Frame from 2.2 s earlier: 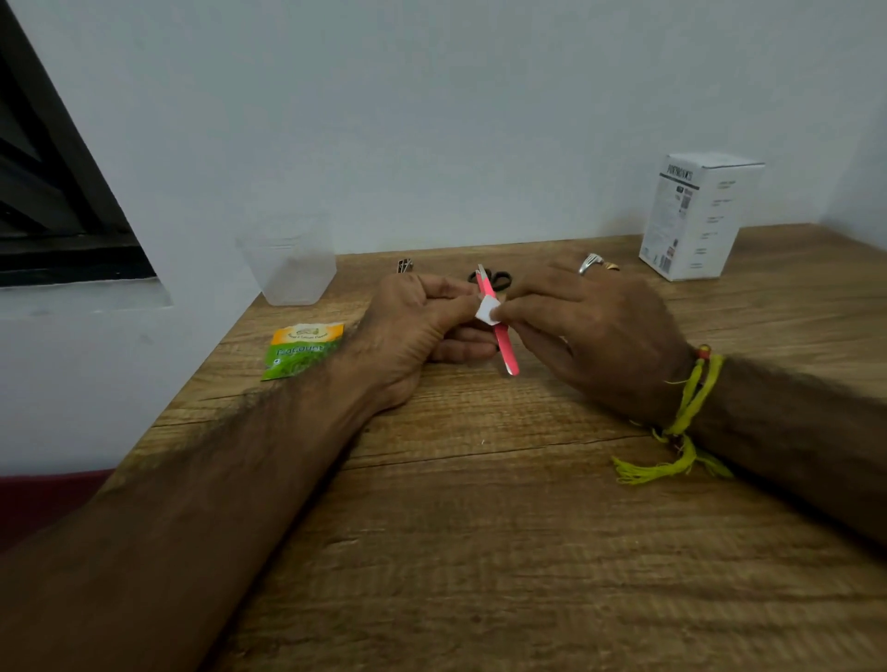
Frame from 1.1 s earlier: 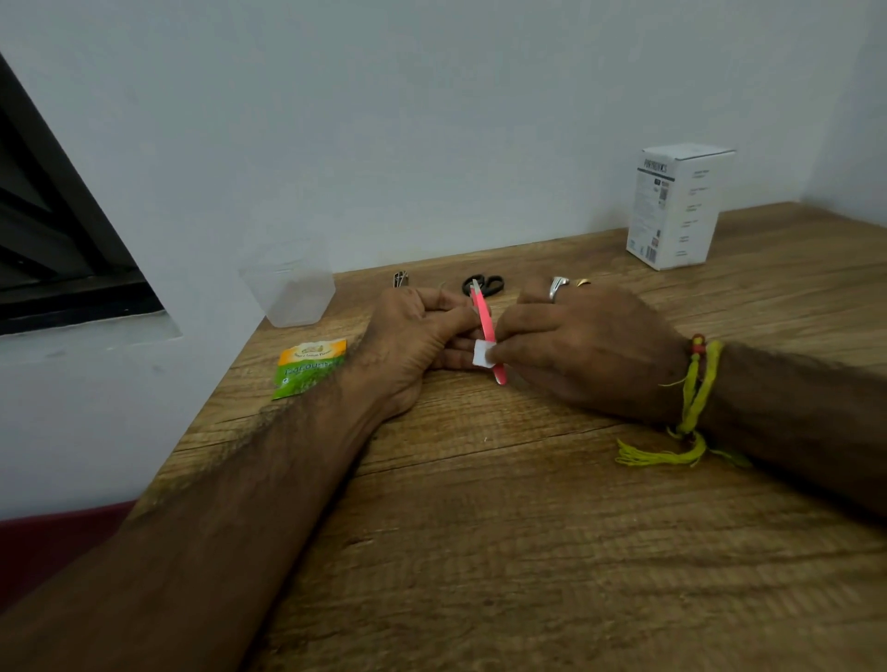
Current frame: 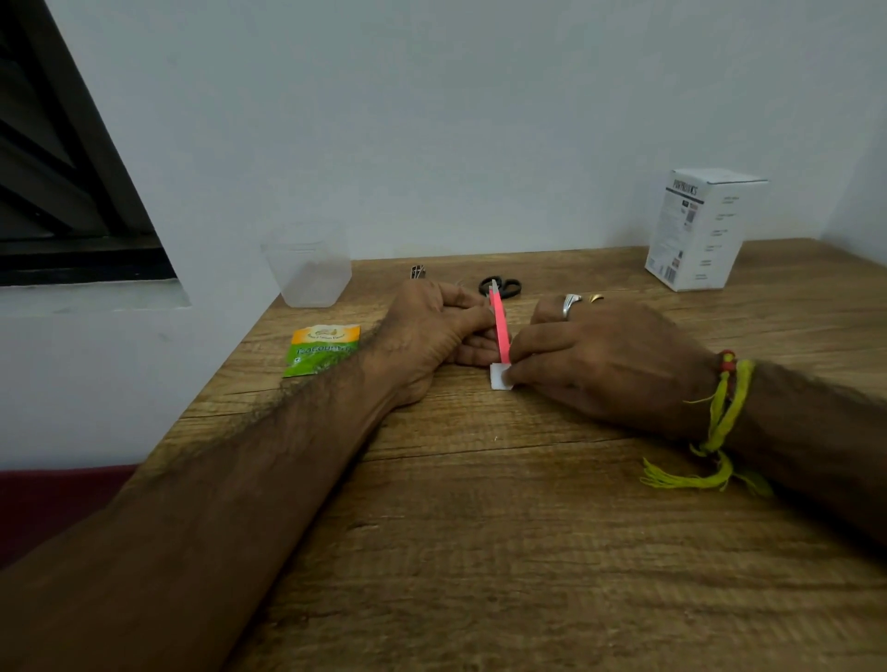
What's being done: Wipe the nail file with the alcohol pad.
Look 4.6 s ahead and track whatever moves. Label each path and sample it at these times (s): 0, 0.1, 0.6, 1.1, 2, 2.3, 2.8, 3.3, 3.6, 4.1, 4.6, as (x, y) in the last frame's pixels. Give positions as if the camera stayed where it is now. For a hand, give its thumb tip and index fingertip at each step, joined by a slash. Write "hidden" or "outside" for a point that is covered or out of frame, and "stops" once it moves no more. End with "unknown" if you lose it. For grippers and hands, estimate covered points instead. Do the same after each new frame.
pink tweezers: (502, 331) (501, 331) (516, 332) (535, 325) (532, 326) (533, 326) (529, 324) (528, 318) (527, 321) (529, 313) (520, 326)
white alcohol pad: (500, 376) (500, 381) (544, 288) (550, 279) (541, 289) (544, 285) (542, 297) (537, 311) (534, 319) (535, 313) (535, 327)
left hand: (493, 322)/(496, 322) (493, 320)/(497, 319) (508, 311)/(505, 294) (528, 331)/(530, 311) (535, 346)/(532, 313) (536, 345)/(534, 311) (534, 343)/(531, 311) (530, 337)/(513, 307) (531, 333)/(516, 291) (531, 330)/(523, 295) (532, 308)/(525, 291)
right hand: (525, 382)/(512, 380) (524, 388)/(508, 387) (551, 294)/(547, 295) (556, 286)/(549, 285) (548, 294)/(537, 298) (553, 287)/(542, 288) (548, 295)/(533, 297) (539, 310)/(528, 315) (536, 314)/(526, 321) (539, 308)/(530, 319) (532, 315)/(521, 326)

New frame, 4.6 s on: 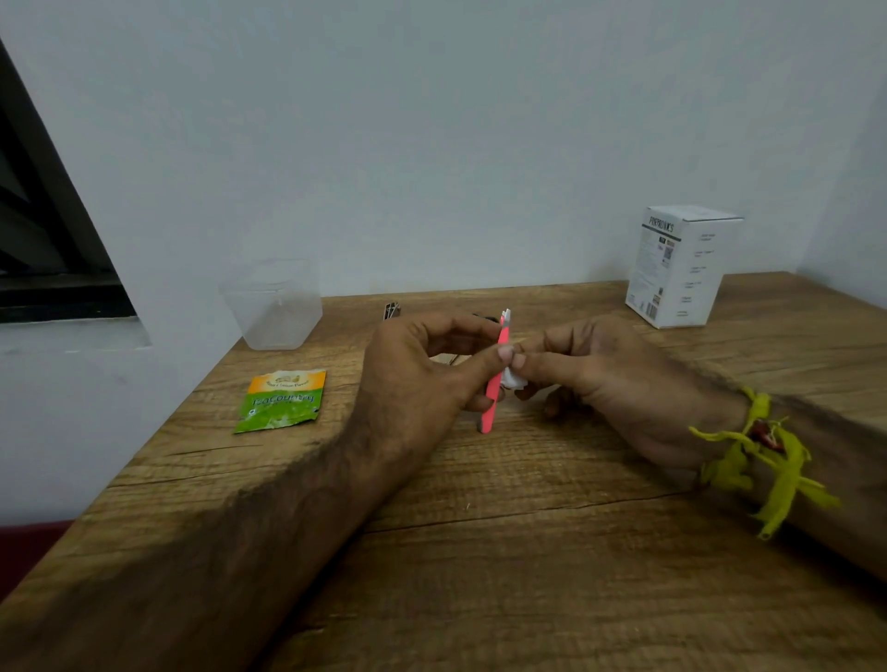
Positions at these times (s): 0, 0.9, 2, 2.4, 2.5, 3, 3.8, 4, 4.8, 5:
pink tweezers: (495, 373) (500, 380) (498, 381) (504, 382) (504, 381) (506, 380) (499, 380) (501, 379) (501, 398) (484, 399)
white alcohol pad: (511, 374) (532, 328) (528, 325) (513, 331) (512, 337) (514, 332) (512, 348) (512, 349) (498, 359) (493, 390)
left hand: (508, 354)/(500, 335) (493, 357)/(500, 340) (496, 360)/(499, 347) (501, 361)/(504, 351) (500, 361)/(503, 351) (500, 362)/(502, 354) (494, 364)/(490, 353) (497, 357)/(475, 329) (503, 321)/(500, 333) (497, 326)/(491, 337)
right hand: (508, 361)/(497, 373) (543, 324)/(535, 330) (538, 322)/(528, 327) (523, 328)/(510, 338) (519, 334)/(507, 343) (525, 333)/(506, 340) (519, 344)/(500, 354) (518, 345)/(502, 354) (493, 364)/(501, 374) (486, 377)/(491, 392)

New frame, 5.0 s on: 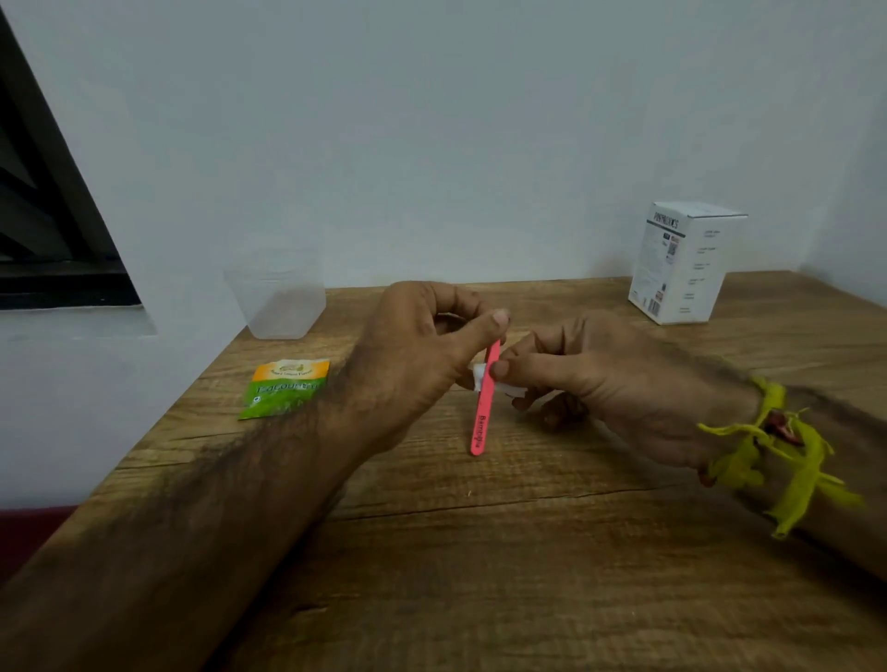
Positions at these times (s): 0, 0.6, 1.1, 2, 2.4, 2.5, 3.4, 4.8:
pink tweezers: (486, 389) (510, 380) (508, 389) stops
white alcohol pad: (496, 380) (505, 367) (499, 378) (493, 409) (497, 411) (493, 409) (482, 399) (501, 409)
left hand: (501, 317)/(495, 328) (499, 352)/(509, 340) (493, 364)/(492, 346) (479, 367)/(484, 352) stops
right hand: (489, 367)/(494, 382) (501, 367)/(502, 377) (496, 375)/(504, 384) (505, 396)/(503, 413) (508, 404)/(505, 413) (507, 407)/(499, 410) (501, 396)/(494, 379) (516, 401)/(507, 392)

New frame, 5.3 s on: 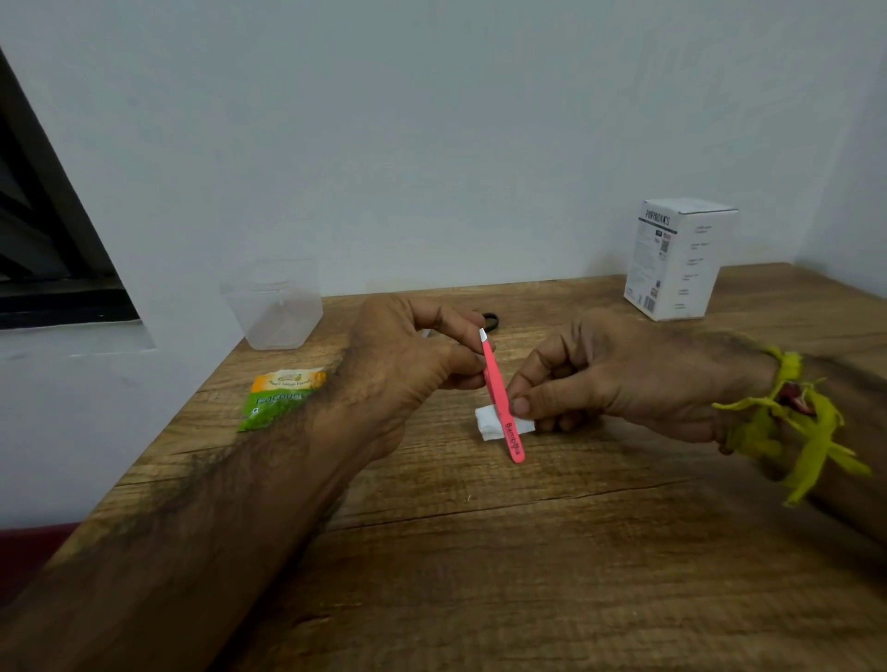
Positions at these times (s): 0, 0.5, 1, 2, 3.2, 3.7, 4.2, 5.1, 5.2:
pink tweezers: (500, 396) (501, 395) (505, 383) (467, 355) (304, 300) (253, 254) (281, 236) (301, 313) (301, 313)
white alcohol pad: (500, 421) (520, 349) (504, 348) (486, 385) (446, 303) (444, 304) (440, 303) (438, 302) (448, 296)
left hand: (478, 373)/(486, 358) (478, 371)/(484, 359) (474, 361)/(477, 355) (445, 318)/(442, 323) (323, 302)/(283, 267) (260, 267)/(256, 259) (288, 240)/(269, 235) (329, 263)/(289, 269) (326, 271)/(292, 271)
right hand: (517, 416)/(514, 412) (532, 345)/(533, 344) (516, 352)/(502, 335) (510, 388)/(491, 382) (456, 301)/(450, 303) (456, 303)/(450, 299) (454, 305)/(444, 298) (452, 301)/(446, 299) (459, 298)/(453, 298)

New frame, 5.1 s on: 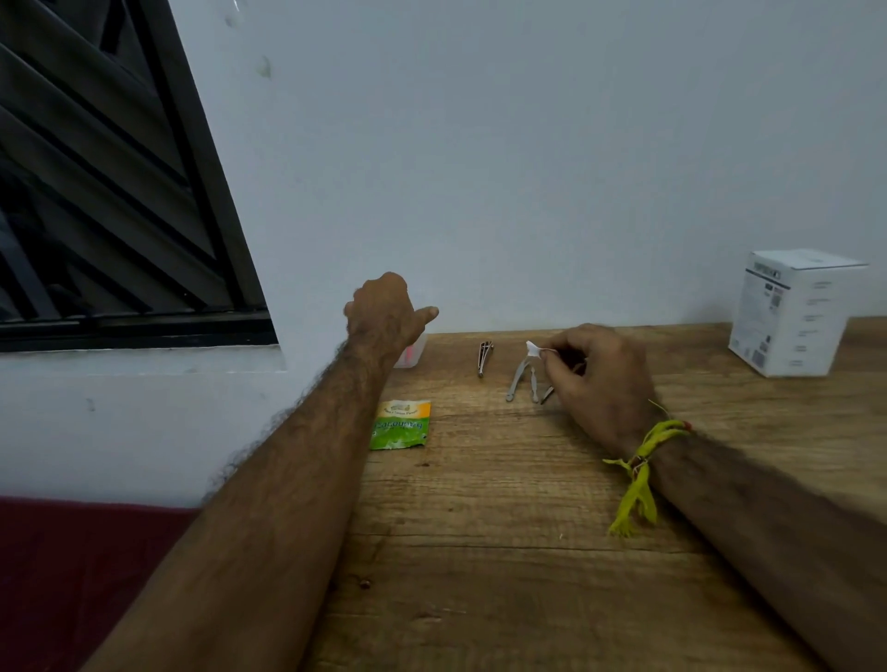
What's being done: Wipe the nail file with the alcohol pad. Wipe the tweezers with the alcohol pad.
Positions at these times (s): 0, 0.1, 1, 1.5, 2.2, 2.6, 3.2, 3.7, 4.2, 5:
white alcohol pad: (534, 349) (543, 344) (594, 322) (589, 320) (563, 334) (531, 358) (530, 362) (533, 354) (539, 344) (531, 347)
slim silver metal nail file: (516, 381) (516, 381) (520, 369) (520, 358) (536, 377) stops
left hand: (435, 307)/(400, 311) (431, 315)/(403, 314) (523, 378)/(508, 377) (521, 377)/(507, 361) (549, 399)/(538, 388) (546, 402)/(533, 373) (550, 405)/(527, 373) (550, 408)/(540, 387) stops
right hand: (547, 349)/(541, 346) (553, 346)/(547, 345) (600, 322)/(596, 330) (594, 321)/(589, 330) (571, 339)/(569, 336) (545, 367)/(537, 364) (545, 375)/(535, 367) (552, 371)/(539, 360) (556, 353)/(546, 347) (554, 356)/(543, 346)

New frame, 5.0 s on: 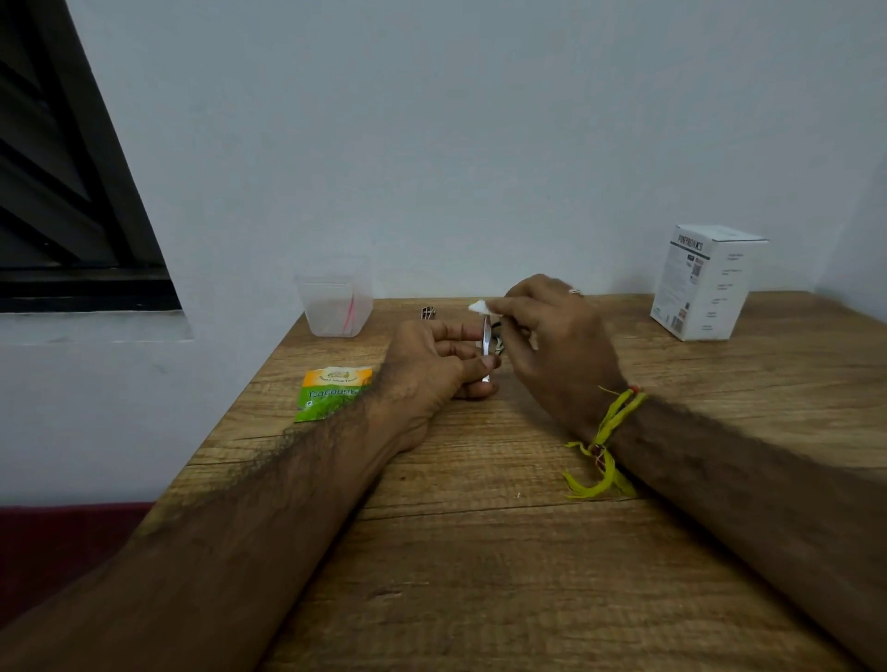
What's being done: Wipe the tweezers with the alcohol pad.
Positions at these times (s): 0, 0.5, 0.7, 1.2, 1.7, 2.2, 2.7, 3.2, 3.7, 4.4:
white alcohol pad: (481, 308) (480, 314) (480, 312) (494, 304) (478, 319) (479, 317) (480, 321) (479, 329) (483, 331) (482, 350)
right hand: (504, 317)/(493, 307) (498, 328)/(487, 321) (496, 330)/(484, 322) (514, 310)/(503, 302) (497, 330)/(488, 325) (502, 327)/(491, 321) (502, 335)/(489, 326) (500, 345)/(485, 339) (506, 347)/(488, 339) (502, 364)/(490, 356)

